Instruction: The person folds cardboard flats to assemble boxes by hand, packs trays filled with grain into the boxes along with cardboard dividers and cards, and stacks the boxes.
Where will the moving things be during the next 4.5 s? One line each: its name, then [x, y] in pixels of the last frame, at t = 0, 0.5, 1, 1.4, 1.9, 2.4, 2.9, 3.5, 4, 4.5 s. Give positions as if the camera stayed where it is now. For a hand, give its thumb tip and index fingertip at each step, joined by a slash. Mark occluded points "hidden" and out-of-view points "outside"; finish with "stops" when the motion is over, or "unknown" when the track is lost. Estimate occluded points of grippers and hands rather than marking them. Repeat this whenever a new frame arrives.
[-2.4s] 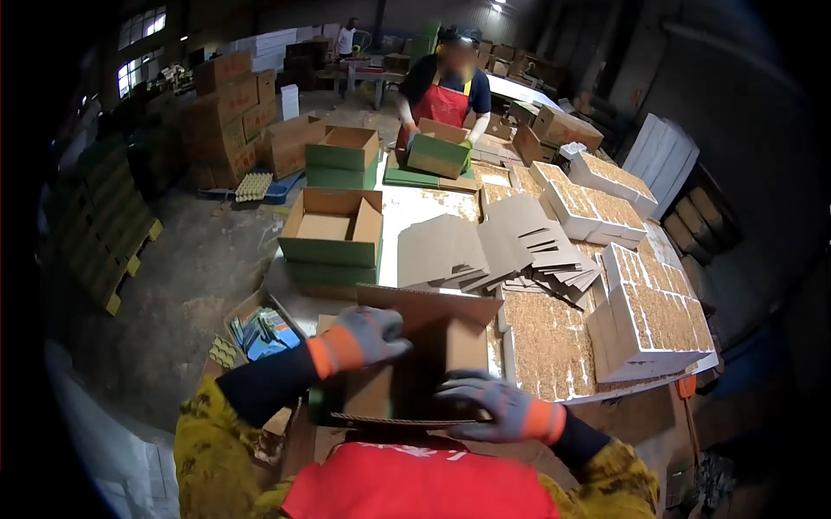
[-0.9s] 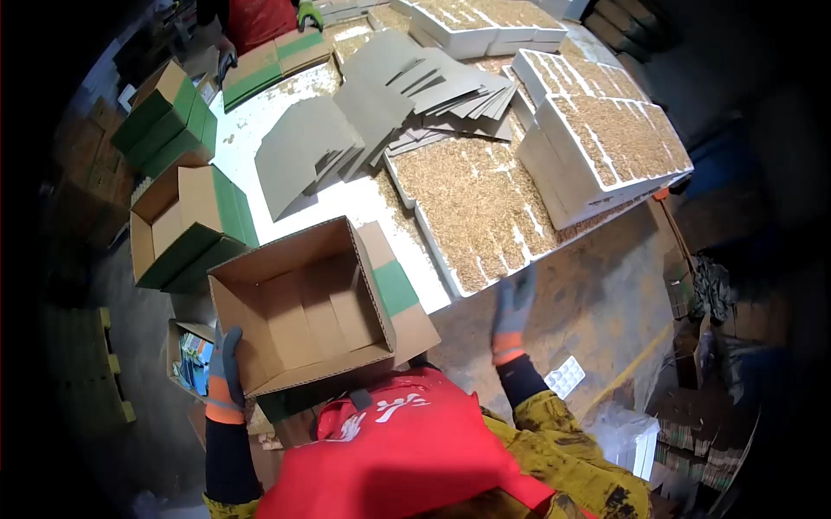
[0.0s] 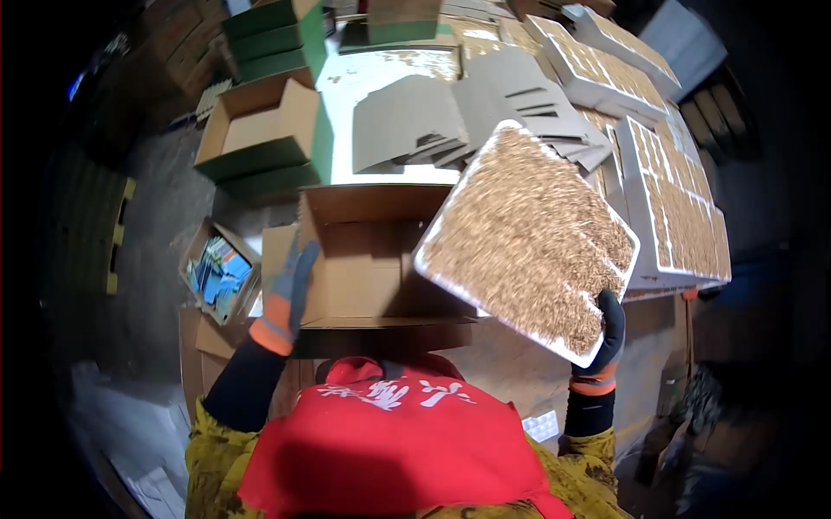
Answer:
green and brown cardboard box: [383, 266] [327, 338] [355, 244] [355, 244] [355, 244] [360, 265] [392, 259] [405, 85] [274, 85] [252, 100]
white foam tray of grain: [526, 240] [360, 254] [353, 255] [353, 255] [353, 255] hidden hidden hidden hidden hidden
cardboard divider sheet: [396, 121] [396, 121] [396, 121] [391, 127] [462, 78] [392, 270] [393, 272] [395, 93] [295, 91] [236, 99]
left hand: [305, 251]/[302, 240] [289, 247]/[301, 235] [231, 251]/[212, 256] [220, 257]/[208, 264] [200, 234]/[201, 215] [289, 261]/[262, 227] [332, 289]/[326, 267] [198, 184]/[196, 173] [209, 177]/[218, 172] [220, 183]/[217, 182]
right hand: [609, 301]/[594, 274] [434, 249]/[442, 213] [405, 203]/[419, 201] [396, 153]/[385, 138] [492, 104]/[490, 95] [462, 289]/[459, 261] [488, 249]/[492, 204] [457, 144]/[440, 136] [324, 77]/[322, 78] [319, 116]/[332, 111]

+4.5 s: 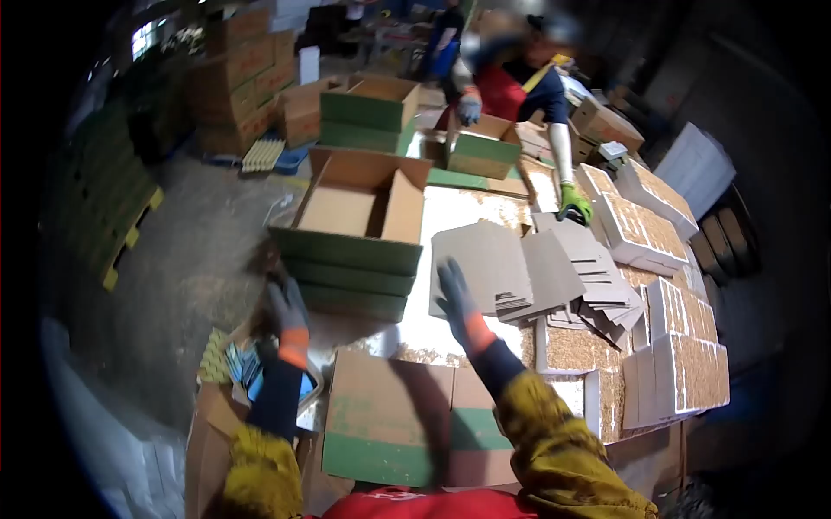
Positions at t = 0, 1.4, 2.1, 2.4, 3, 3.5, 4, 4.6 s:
green and brown cardboard box: [415, 422] [501, 465] [467, 467] [465, 463] [443, 433] [441, 423] [459, 422] [426, 425]
white foam tray of grain: [571, 348] [571, 348] [571, 348] [571, 348] [571, 348] [574, 339] [586, 394] [531, 451]
left hand: [297, 288]/[292, 283] [427, 434]/[418, 429] [472, 464]/[459, 436] [451, 437]/[402, 407] [384, 402]/[379, 379] [383, 410]/[368, 387] [392, 410]/[380, 384] [403, 394]/[401, 373]
right hand: [444, 274]/[445, 265] [573, 499]/[579, 497] [525, 445]/[548, 398] [567, 424]/[555, 408] [568, 459]/[575, 430] [574, 347]/[569, 349] [596, 417]/[600, 414] [605, 447]/[602, 406]

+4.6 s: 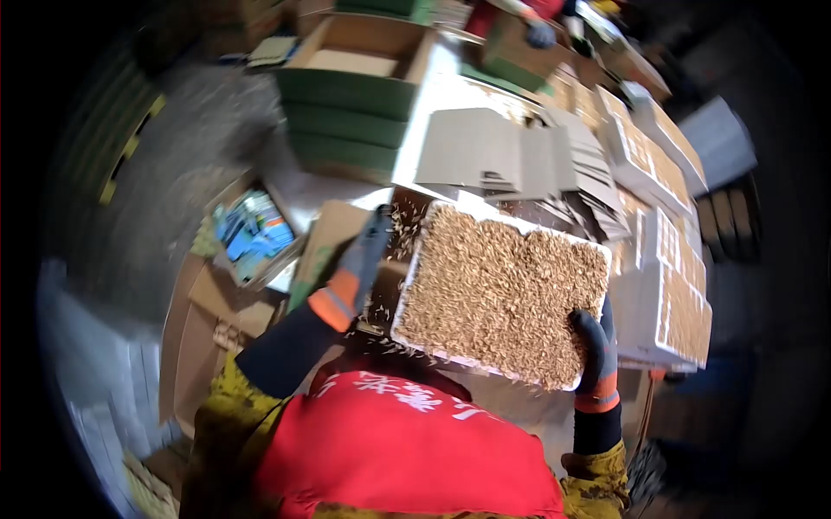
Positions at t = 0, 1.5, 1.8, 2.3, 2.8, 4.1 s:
green and brown cardboard box: [396, 272] [452, 271] [452, 271] [452, 275] [449, 282] [357, 30]
white foam tray of grain: [503, 296] [447, 275] [447, 275] hidden hidden hidden
cardboard divider sheet: [461, 147] [546, 147] [566, 207] [431, 284] [446, 286] [350, 29]
small printed card: hidden [240, 216] [444, 274] hidden hidden hidden
left hand: [378, 237]/[380, 219] [244, 213]/[242, 219] [404, 269]/[414, 253] [384, 264]/[368, 231] [416, 291]/[396, 260] [316, 177]/[293, 150]
right hand: [586, 316]/[586, 275] [578, 196]/[579, 182] [622, 275]/[649, 256] [461, 310]/[450, 284] [483, 299]/[487, 284] [482, 196]/[507, 190]

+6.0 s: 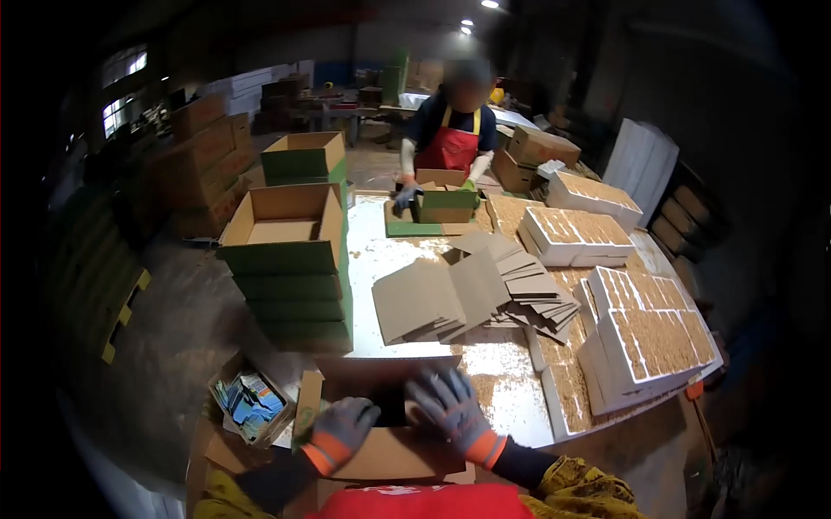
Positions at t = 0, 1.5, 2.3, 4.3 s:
green and brown cardboard box: [387, 418] [386, 425] [407, 420] [389, 403]
white foam tray of grain: [656, 341] [654, 342] [554, 367] [384, 408]
cardboard divider sheet: [413, 301] [413, 301] [413, 301] [455, 277]
left hand: [373, 421]/[369, 403] [338, 402]/[334, 389] [353, 396]/[339, 376] [310, 385]/[317, 372]
right hand: [419, 416]/[421, 373] [640, 374]/[645, 380] [605, 410]/[601, 398] [474, 300]/[474, 297]

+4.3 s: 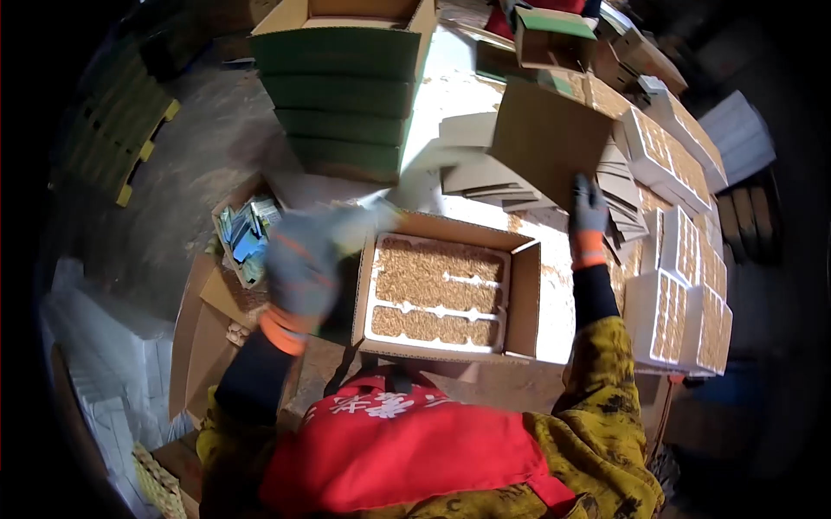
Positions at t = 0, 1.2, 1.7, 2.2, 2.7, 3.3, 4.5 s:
green and brown cardboard box: [448, 288] [454, 296] [584, 67] outside outside stops
green and brown cardboard box: [340, 305] [340, 305] [340, 305] [340, 305] [370, 280] [354, 367] [311, 407]
cardboard divider sheet: [549, 140] [448, 295] hidden hidden hidden hidden hidden
left hand: [335, 239]/[351, 217] [417, 307]/[393, 269] [233, 57]/[243, 43] [272, 67]/[269, 54] [349, 258]/[313, 235] [344, 239]/[319, 199] [330, 312]/[319, 311]
right hand: [578, 179]/[575, 175] [486, 303]/[496, 279] [576, 144]/[555, 133] [448, 10]/[422, 11] [498, 290]/[517, 285] [564, 278]/[558, 258] [502, 410]/[486, 388]

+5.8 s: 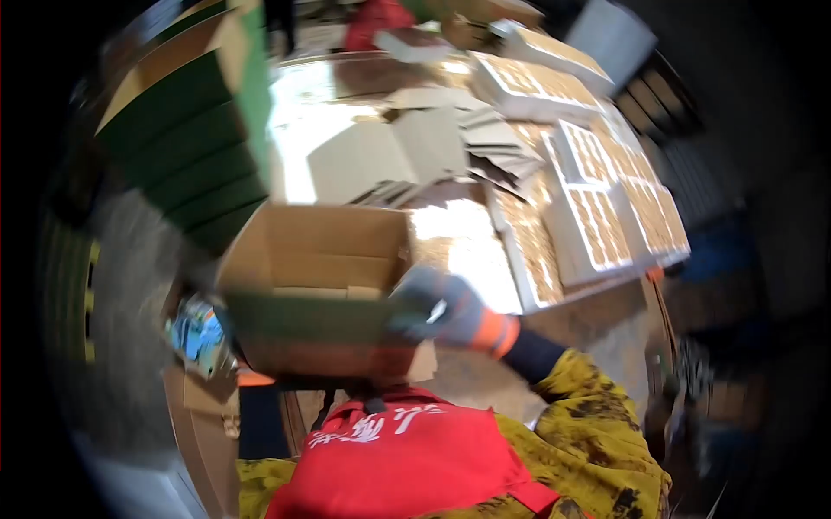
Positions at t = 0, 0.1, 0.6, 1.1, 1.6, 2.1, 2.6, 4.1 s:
green and brown cardboard box: [318, 288] [328, 321] [322, 311] [315, 339] [320, 312] [348, 371] [348, 303] [348, 303]
white foam tray of grain: [597, 227] [597, 227] [560, 229] [523, 231] [487, 234] [360, 293] [351, 307] [351, 307]
cardboard divider sheet: [353, 162] [353, 162] [353, 162] [353, 162] [353, 162] [353, 162] [353, 162] [438, 164]
left hand: [254, 311]/[238, 291] [233, 312]/[226, 291] [272, 298]/[262, 283] [264, 308]/[249, 285] [266, 283]/[254, 266] [260, 282]/[268, 268] [208, 310]/[190, 317] [187, 330]/[183, 330]
right hand: [403, 332]/[396, 299] [400, 375]/[388, 368] [582, 227]/[585, 222] [546, 227]/[545, 224] [535, 309]/[534, 289] [404, 305]/[414, 258] [370, 287]/[376, 278] [489, 203]/[486, 199]

